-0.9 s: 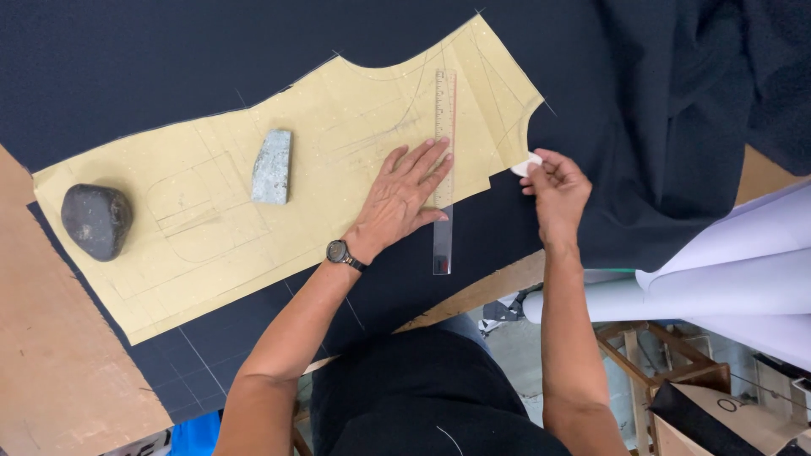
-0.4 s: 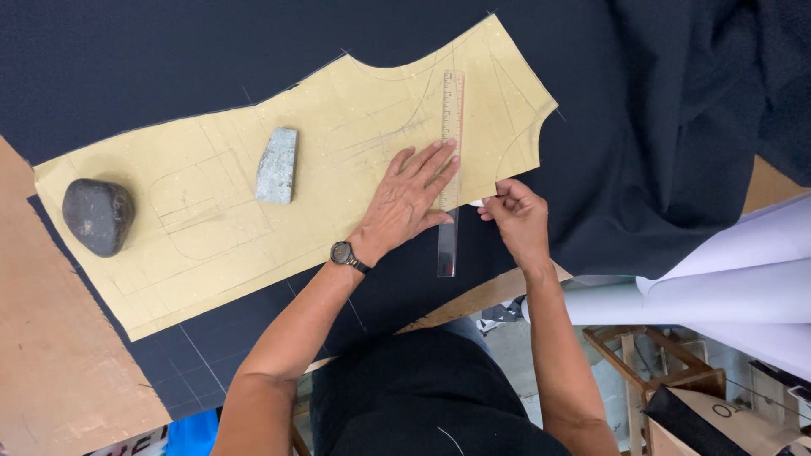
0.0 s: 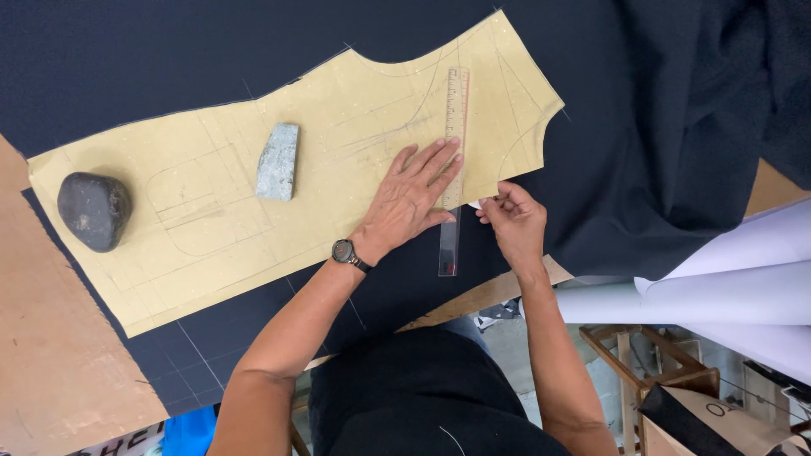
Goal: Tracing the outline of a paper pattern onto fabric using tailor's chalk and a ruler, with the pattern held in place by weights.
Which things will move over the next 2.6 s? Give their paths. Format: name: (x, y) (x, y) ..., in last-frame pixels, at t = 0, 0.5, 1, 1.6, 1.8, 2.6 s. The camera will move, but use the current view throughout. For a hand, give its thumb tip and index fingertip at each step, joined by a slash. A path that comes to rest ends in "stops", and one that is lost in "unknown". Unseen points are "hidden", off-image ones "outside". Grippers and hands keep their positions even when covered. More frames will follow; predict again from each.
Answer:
right hand: (485, 202)/(488, 189) (485, 201)/(489, 188) (482, 196)/(485, 184) (484, 195)/(484, 184) (488, 193)/(487, 185) (492, 183)/(487, 182)

